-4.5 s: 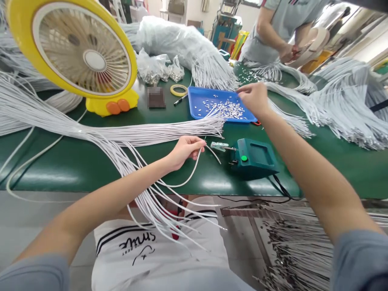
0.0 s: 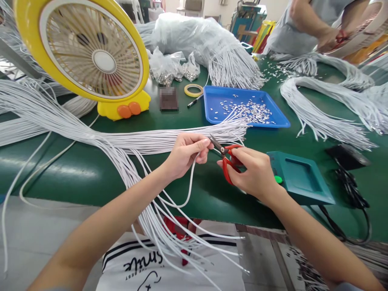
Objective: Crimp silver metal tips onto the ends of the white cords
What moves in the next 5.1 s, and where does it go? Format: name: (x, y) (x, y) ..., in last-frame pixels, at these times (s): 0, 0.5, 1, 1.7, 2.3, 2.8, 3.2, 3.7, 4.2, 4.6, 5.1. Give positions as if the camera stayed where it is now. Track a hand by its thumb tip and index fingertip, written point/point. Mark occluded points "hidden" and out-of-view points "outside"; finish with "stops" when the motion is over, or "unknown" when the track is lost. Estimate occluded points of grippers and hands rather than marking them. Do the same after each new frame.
red-handled scissors: (226, 156) (224, 158) (232, 156) (308, 147) (293, 139) stops
white cord: (189, 196) (189, 195) (191, 196) (194, 201) (194, 203) (193, 201) (171, 230) hidden hidden hidden hidden
white cord: hidden hidden hidden hidden hidden hidden hidden hidden (167, 136) (226, 221) (193, 187)
white cord with metal tip: (219, 151) (218, 151) (218, 151) (232, 168) (234, 169) (235, 169) (231, 164) (229, 160) (227, 161) (229, 160) (242, 174)
left hand: (215, 140)/(213, 150) (215, 140)/(212, 148) (215, 138)/(212, 145) (222, 147)/(216, 153) (222, 144)/(218, 150) (223, 145)/(221, 152) outside (201, 190)/(200, 189) (168, 140)/(167, 147) (215, 237)/(205, 233) (221, 153)/(217, 152)
right hand: (221, 160)/(230, 164) (220, 162)/(231, 167) (225, 154)/(234, 164) (302, 145)/(312, 155) (289, 139)/(297, 136) (308, 132)/(293, 131) (212, 156)/(204, 155) (190, 177)/(185, 178) (187, 180)/(182, 181) (187, 184)/(185, 187) (211, 149)/(200, 150)

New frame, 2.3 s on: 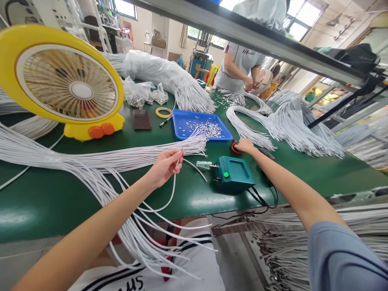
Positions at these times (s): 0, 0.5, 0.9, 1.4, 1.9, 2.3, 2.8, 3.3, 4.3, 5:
white cord: (170, 199) (169, 198) (155, 217) hidden hidden hidden hidden hidden hidden hidden
white cord: hidden hidden hidden hidden (144, 150) (192, 202) (169, 189) (165, 192) (168, 190) (169, 190)
white cord with metal tip: (196, 168) (196, 168) (195, 166) (194, 165) (193, 166) (195, 165) (204, 174) hidden hidden hidden
left hand: (187, 152)/(185, 157) (187, 153)/(187, 158) (230, 244)/(221, 247) (175, 188)/(174, 188) (145, 154)/(145, 159) (185, 212)/(180, 214) (186, 158)/(185, 159) (181, 159)/(179, 160) (182, 163)/(180, 163) (183, 163)/(180, 165)
right hand: (233, 147)/(237, 144) (233, 142)/(228, 141) (181, 162)/(176, 163) (165, 183)/(161, 185) (164, 186)/(159, 188) (163, 190)/(162, 193) (180, 158)/(172, 160) (179, 155)/(178, 149) (180, 156)/(182, 150) (179, 158)/(181, 151)

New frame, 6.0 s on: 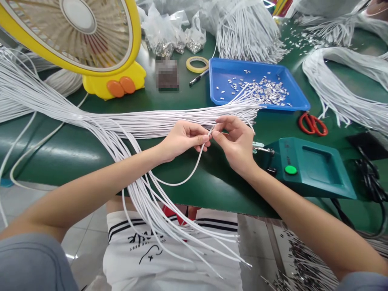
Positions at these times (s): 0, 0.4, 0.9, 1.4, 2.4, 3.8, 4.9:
white cord: (191, 175) (192, 175) (189, 176) (189, 177) (190, 176) (180, 168) (187, 177)
left hand: (219, 141)/(213, 141) (219, 146)/(209, 142) (221, 149)/(206, 143) (221, 151)/(204, 144) (217, 139)/(205, 142) (201, 135)/(204, 137) (210, 139)/(205, 144)
right hand: (212, 133)/(216, 124) (219, 132)/(220, 120) (211, 133)/(218, 120) (210, 134)/(216, 123) (221, 132)/(218, 120) (209, 141)/(207, 130) (211, 133)/(212, 139)

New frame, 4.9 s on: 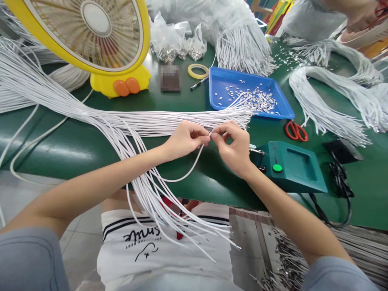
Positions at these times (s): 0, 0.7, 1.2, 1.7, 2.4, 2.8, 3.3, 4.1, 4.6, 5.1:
white cord: (189, 172) (183, 170) (183, 171) (204, 172) (204, 167) (203, 167) (202, 167) (211, 215) hidden hidden
white cord with metal tip: hidden hidden hidden (239, 161) (236, 159) (235, 159) (235, 161) (234, 144) (230, 149) (226, 149)
left hand: (211, 138)/(206, 142) (203, 132)/(204, 135) (205, 136)/(205, 140) (232, 152)/(240, 140) (232, 151)/(233, 143) (231, 150)/(234, 140) (231, 151)/(234, 142) (296, 277)/outside outside (215, 280)/(235, 274)
right hand: (212, 133)/(212, 138) (214, 130)/(207, 122) (207, 136)/(209, 141) (252, 155)/(251, 150) (250, 153)/(253, 156) (248, 153)/(252, 156) (255, 147)/(253, 142) (255, 142)/(236, 139) (190, 159)/(180, 160) (185, 160)/(177, 160)

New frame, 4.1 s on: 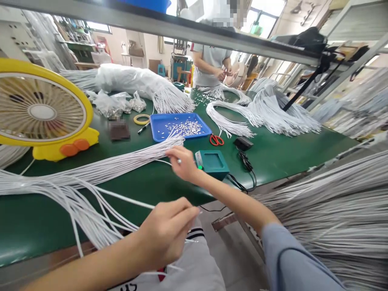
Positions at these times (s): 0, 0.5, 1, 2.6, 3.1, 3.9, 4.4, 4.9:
white cord: hidden hidden hidden hidden hidden (145, 193) (142, 194) (138, 197)
white cord with metal tip: (162, 161) (171, 165) (171, 166) (170, 168) (172, 168) (176, 168) hidden hidden
left hand: (189, 214)/(203, 213) (182, 260)/(192, 269) (160, 256)/(169, 239) unknown
right hand: (173, 155)/(163, 157) (141, 184)/(134, 188) (138, 186)/(132, 189) (136, 189)/(129, 192) unknown

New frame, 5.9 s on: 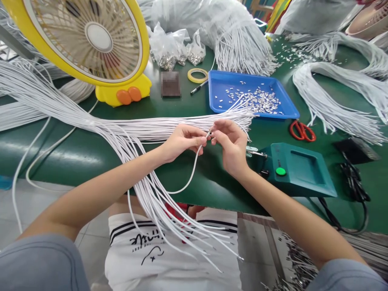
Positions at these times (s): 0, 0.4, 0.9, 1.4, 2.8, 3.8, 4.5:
right hand: (214, 131)/(214, 124) (211, 131)/(217, 125) (211, 132)/(217, 122) (213, 136)/(215, 125) (205, 132)/(216, 129) stops

